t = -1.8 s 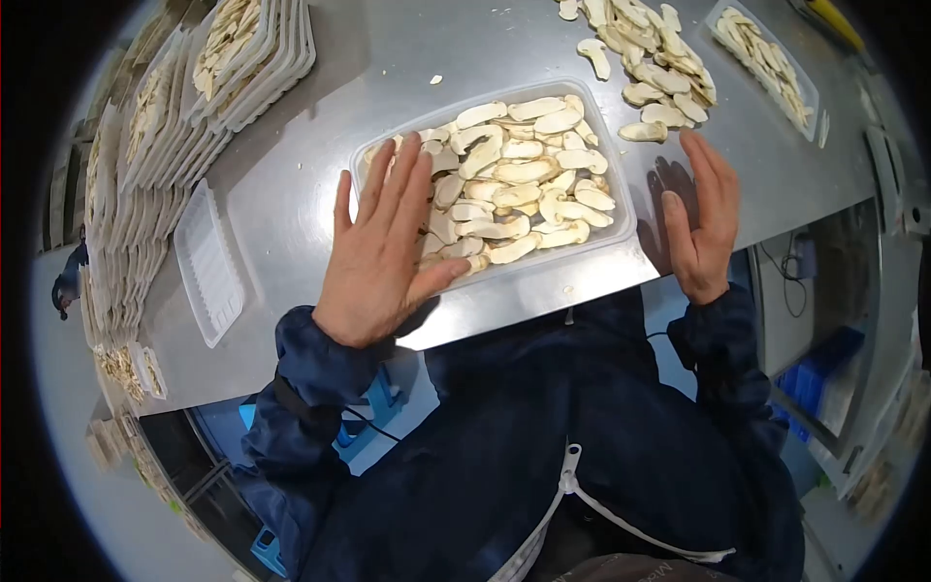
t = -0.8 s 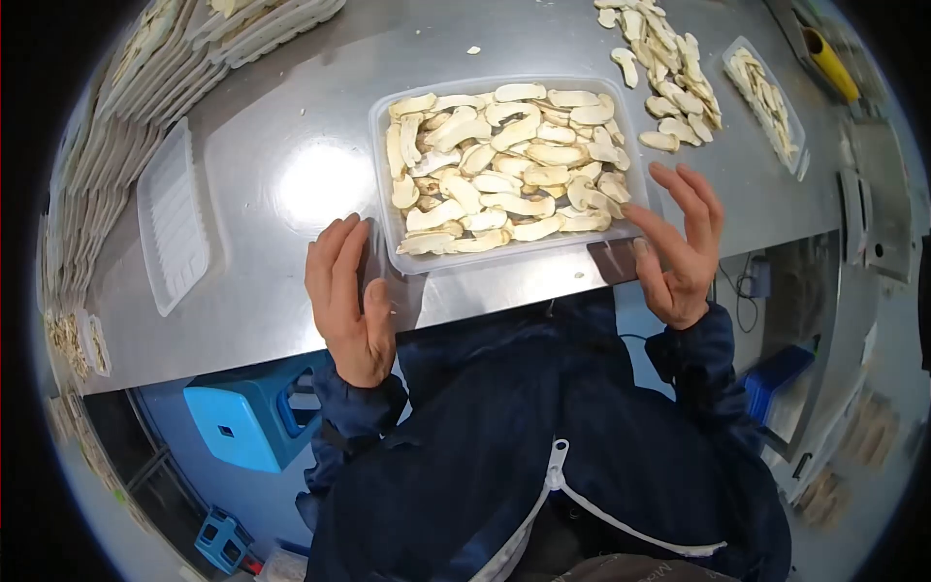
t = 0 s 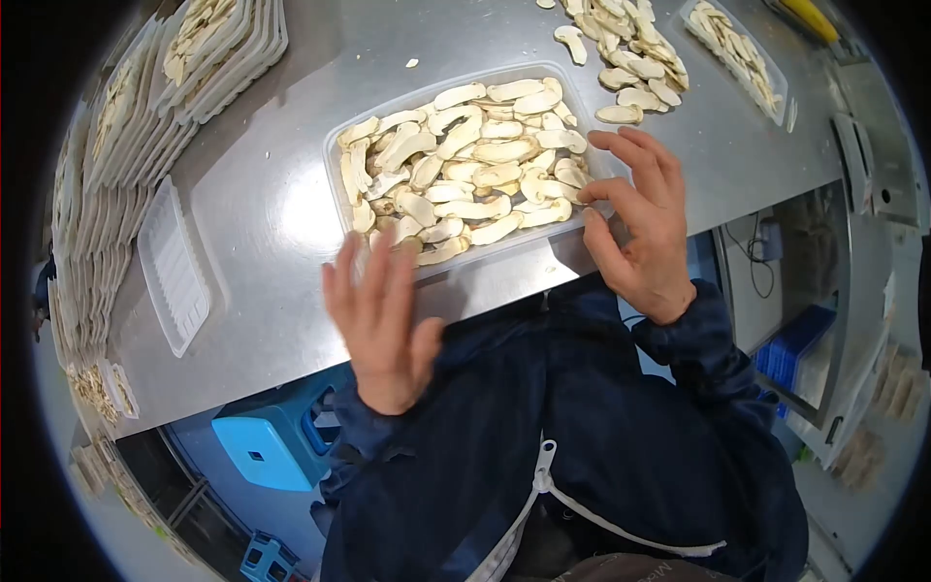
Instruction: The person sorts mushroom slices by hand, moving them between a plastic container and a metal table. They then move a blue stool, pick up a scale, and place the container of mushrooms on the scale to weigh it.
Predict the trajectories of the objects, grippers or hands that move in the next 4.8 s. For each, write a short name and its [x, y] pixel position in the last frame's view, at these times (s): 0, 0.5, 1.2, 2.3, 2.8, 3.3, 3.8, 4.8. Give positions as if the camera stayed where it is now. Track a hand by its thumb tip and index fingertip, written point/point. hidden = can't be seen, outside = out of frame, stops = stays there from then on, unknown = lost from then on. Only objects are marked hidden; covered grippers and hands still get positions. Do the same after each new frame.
right hand: [599, 214]/[596, 197] [572, 212]/[587, 203] [561, 214]/[576, 207] [558, 218]/[573, 209] [589, 194]/[602, 184] [569, 208]/[545, 191] [655, 185]/[638, 170] [616, 192]/[582, 166]

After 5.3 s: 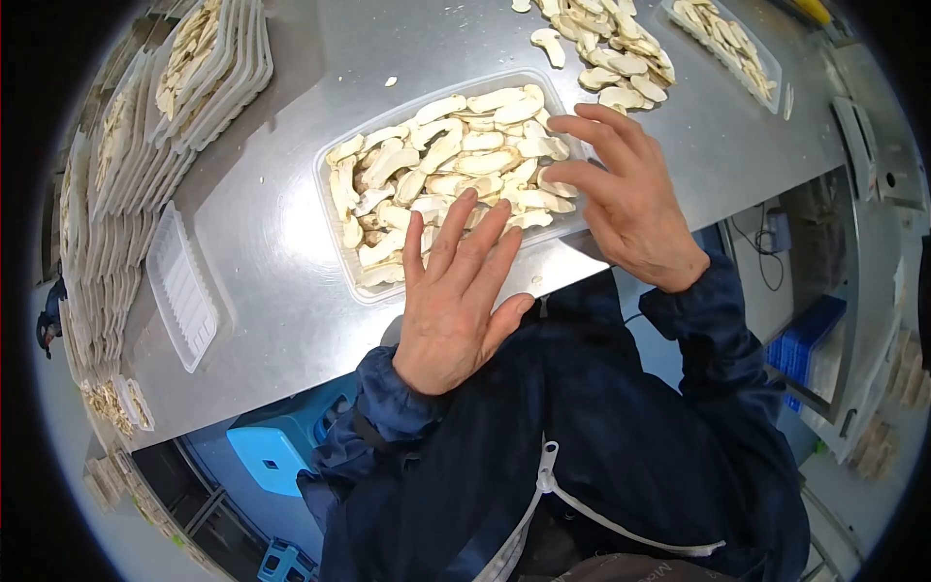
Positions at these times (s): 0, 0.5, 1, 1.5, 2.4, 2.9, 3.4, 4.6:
left hand: [521, 297]/[514, 233] [517, 297]/[510, 232] [328, 295]/[296, 261] [369, 304]/[355, 277] [379, 301]/[370, 272] [365, 295]/[343, 265] [365, 261]/[347, 238] [346, 259]/[337, 256]
right hand: [595, 194]/[564, 183] [604, 197]/[575, 181] [644, 199]/[626, 173] [617, 188]/[589, 152] [460, 280]/[415, 256] [416, 249]/[375, 229] [426, 224]/[400, 205] [472, 215]/[439, 198]

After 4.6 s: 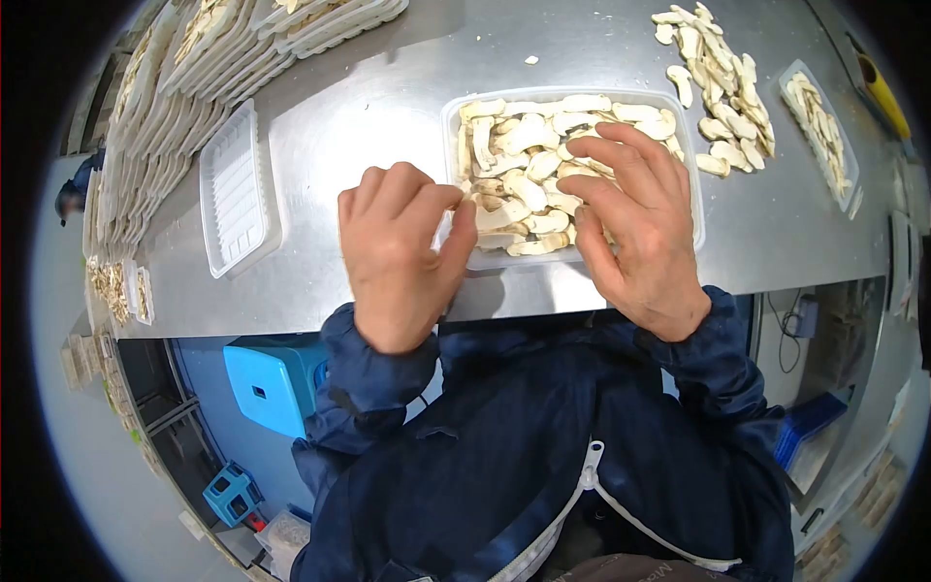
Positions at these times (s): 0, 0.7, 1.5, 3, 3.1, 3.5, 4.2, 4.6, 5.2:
brownish mushroom slice: [611, 167] [611, 167] [611, 167] [606, 187] [606, 187] [606, 189] [605, 188] [601, 180] [587, 214]
left hand: [456, 211]/[452, 204] [429, 244]/[431, 225] [455, 246]/[458, 203] [457, 251]/[435, 207] [456, 251]/[435, 207] [458, 252]/[437, 208] [458, 251]/[436, 207] [445, 248]/[429, 203] unknown
right hand: [599, 214]/[576, 187] [521, 223]/[527, 220] [642, 208]/[634, 182] [625, 201]/[620, 181] [626, 201]/[621, 181] [624, 203]/[618, 180] [620, 203]/[618, 181] [612, 190]/[615, 171] [594, 228]/[598, 208]

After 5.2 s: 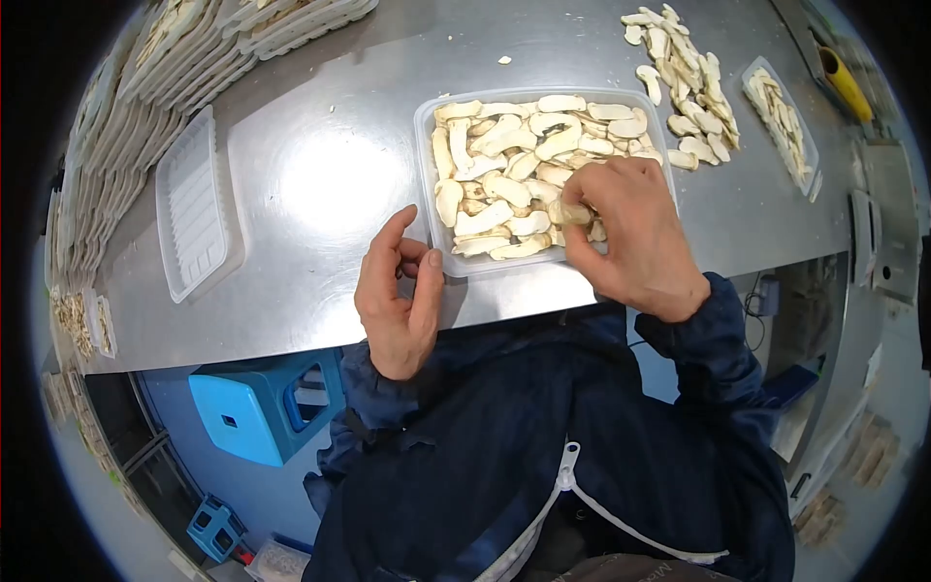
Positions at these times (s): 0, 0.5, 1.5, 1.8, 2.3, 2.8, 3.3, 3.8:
brownish mushroom slice: [572, 212] [580, 191] hidden hidden hidden hidden hidden hidden
right hand: [579, 226]/[585, 206] [603, 199]/[604, 165] [573, 364]/[542, 354] [513, 386]/[475, 374] [323, 404]/[305, 394] [238, 388]/[231, 376] [244, 377]/[243, 360] [271, 425]/[300, 416]

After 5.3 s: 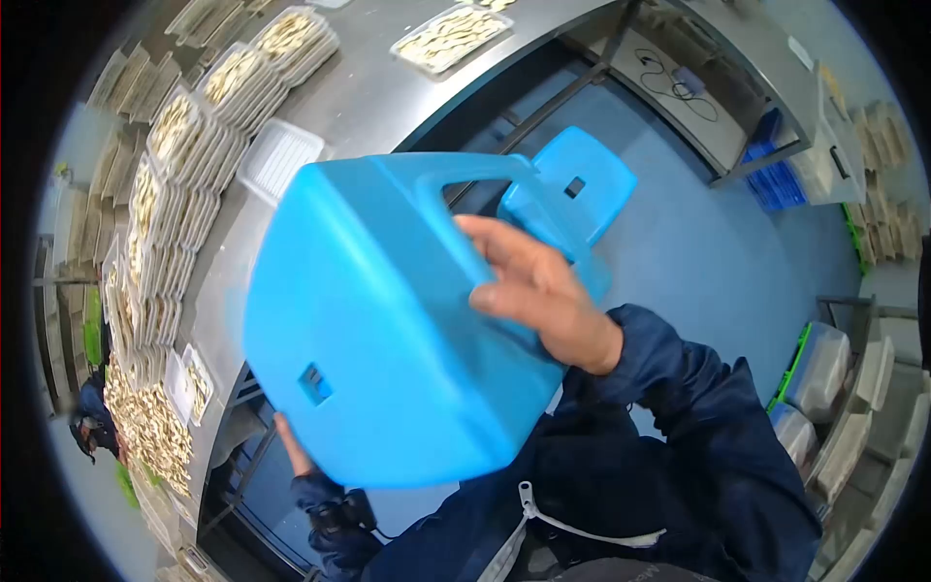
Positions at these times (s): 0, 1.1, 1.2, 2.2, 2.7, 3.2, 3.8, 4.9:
light blue plastic stool: [407, 313] [579, 172] [583, 161] [565, 76] [565, 76] [565, 76] hidden hidden
left hand: [274, 412]/[300, 388] [547, 199]/[528, 214] [553, 187]/[536, 204] [398, 103]/[390, 91] [402, 104]/[399, 90] [400, 106]/[395, 98] [386, 113]/[381, 112] [418, 77]/[409, 80]
right hand: [475, 299]/[438, 227] [604, 120]/[605, 128] [610, 111]/[610, 120] [548, 8]/[552, 10] [540, 8]/outside [542, 10]/[532, 3] outside outside

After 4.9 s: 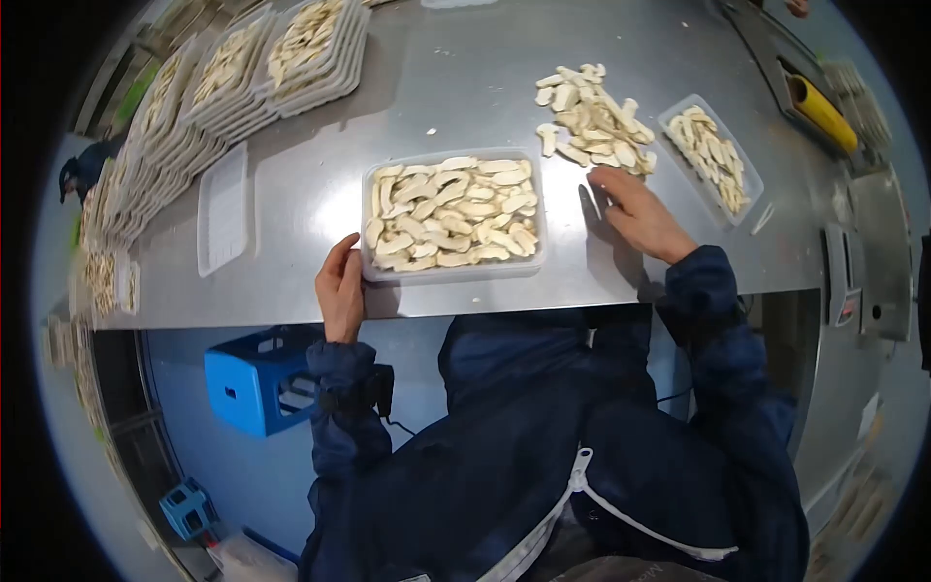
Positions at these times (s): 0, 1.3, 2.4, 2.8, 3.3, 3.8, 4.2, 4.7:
small clear tray of mushroom slices: [710, 157] [784, 156] [812, 215] stops
left hand: [354, 253]/[357, 238] [364, 243]/[371, 222] [367, 243]/[372, 221] [315, 289]/[325, 307] [411, 366]/[412, 375] [425, 357]/[425, 375] [444, 355]/[443, 374] [429, 357]/[438, 369]
right hand: [614, 205]/[593, 178] [796, 231]/[790, 235] [740, 258]/[750, 240] [591, 401]/[598, 394] [576, 432]/[577, 431] [611, 418]/[610, 420] [648, 410]/[646, 409] [696, 351]/[692, 355]

